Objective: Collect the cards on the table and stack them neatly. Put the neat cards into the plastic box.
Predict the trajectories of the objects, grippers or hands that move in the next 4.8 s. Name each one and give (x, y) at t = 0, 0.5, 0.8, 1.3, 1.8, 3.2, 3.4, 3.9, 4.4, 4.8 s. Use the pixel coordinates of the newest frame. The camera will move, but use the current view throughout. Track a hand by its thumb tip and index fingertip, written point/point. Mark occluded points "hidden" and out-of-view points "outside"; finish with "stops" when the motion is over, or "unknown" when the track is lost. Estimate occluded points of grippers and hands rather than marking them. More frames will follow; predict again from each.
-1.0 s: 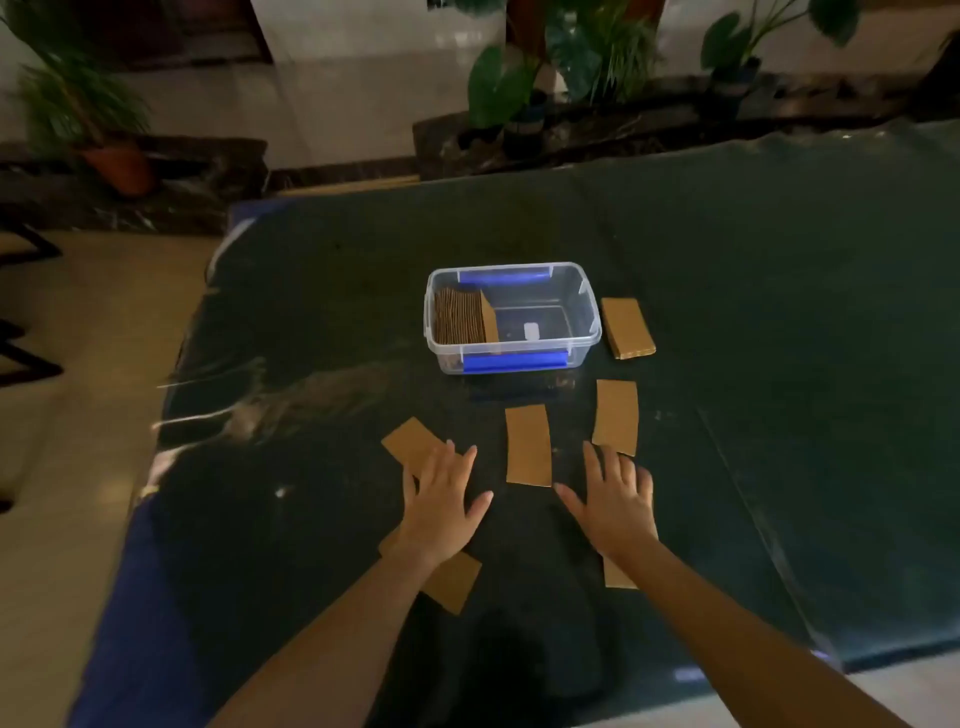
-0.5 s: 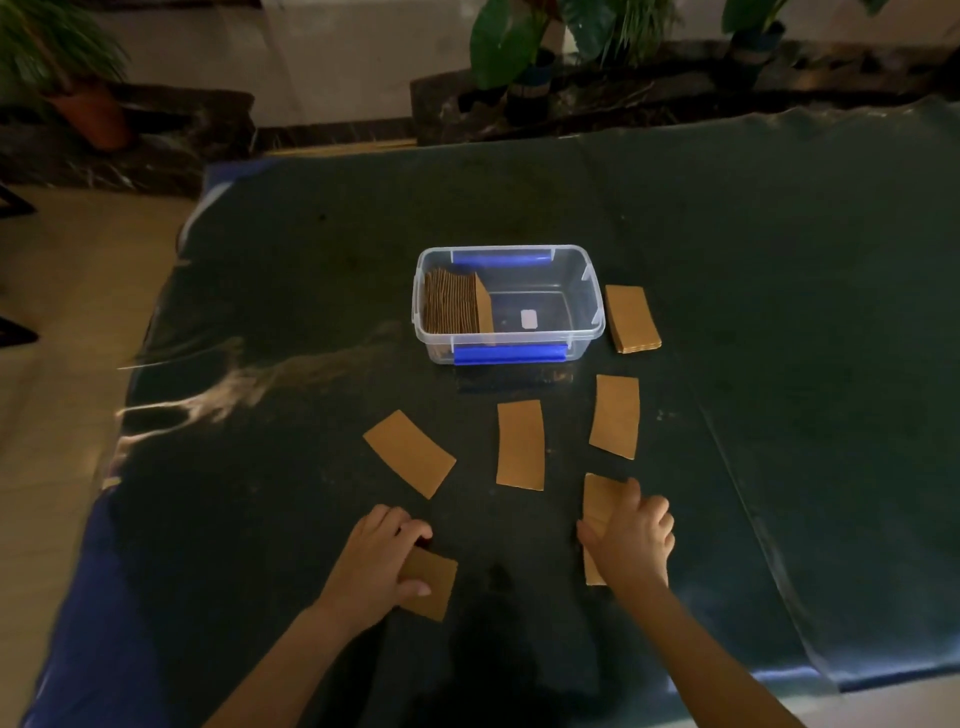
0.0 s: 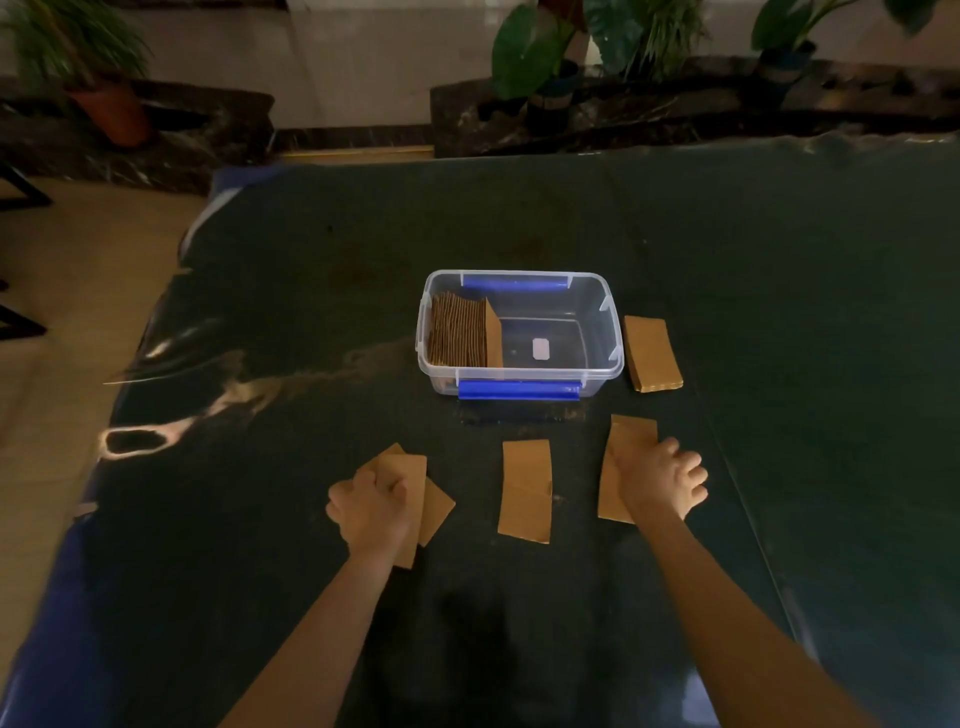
brown cardboard card: (399, 510) (475, 479) (514, 495) hidden hidden hidden hidden hidden hidden hidden
brown cardboard card: (414, 497) (489, 486) hidden hidden hidden hidden hidden hidden hidden hidden
brown cardboard card: (634, 467) (603, 457) (542, 481) (552, 477) (679, 337) hidden hidden hidden hidden hidden
stack of brown cardboard cards: (653, 353) (653, 353) (653, 353) (653, 353) (662, 353) (516, 458) (499, 468) (498, 465) stops
left hand: (402, 482)/(378, 485) (488, 447)/(456, 425) (513, 452)/(487, 428) (552, 460)/(552, 439) (691, 347)/(657, 332) (507, 501)/(526, 428) (501, 495)/(482, 414) (486, 492)/(464, 447) (481, 492)/(457, 440) (482, 487)/(467, 439)
right hand: (619, 454)/(669, 453) (596, 438)/(609, 445) (548, 459)/(564, 459) (557, 476)/(576, 455) (686, 333)/(677, 336) (534, 426)/(528, 406) (524, 436)/(517, 422) (540, 469)/(529, 424) (544, 470)/(535, 434) (546, 469)/(537, 424)

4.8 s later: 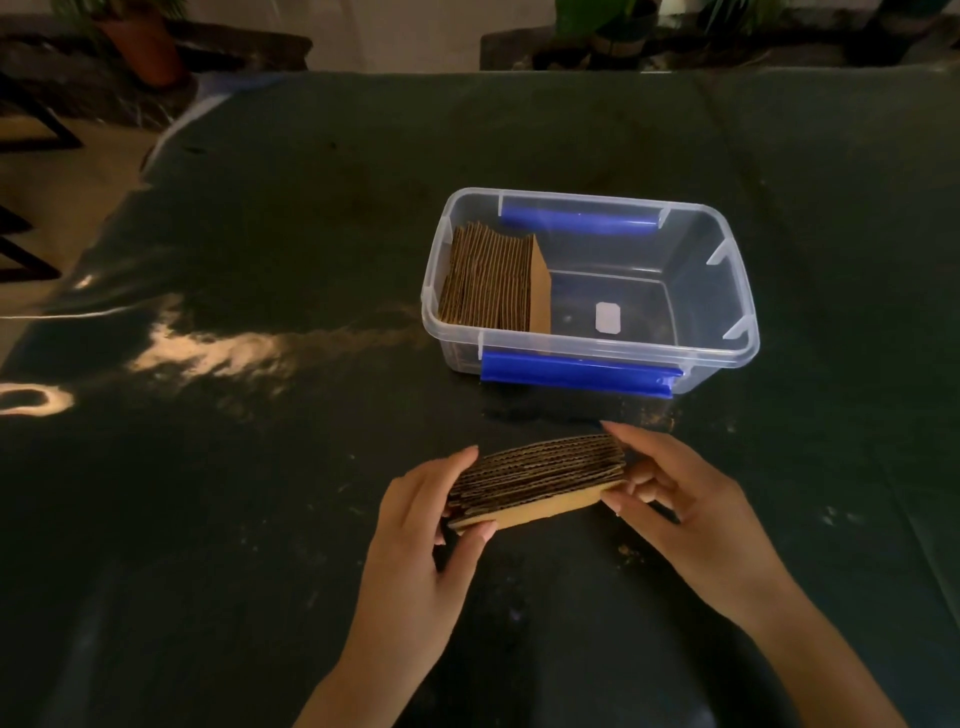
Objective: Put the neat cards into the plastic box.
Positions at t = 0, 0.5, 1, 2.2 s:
stack of brown cardboard cards: (535, 482) (579, 455) (685, 248) (692, 303)
left hand: (504, 529)/(485, 449) (541, 502)/(522, 428) (706, 275)/(662, 249) (728, 342)/(675, 285)
right hand: (611, 506)/(606, 434) (674, 455)/(654, 395) (712, 220)/(689, 211) (704, 241)/(673, 247)

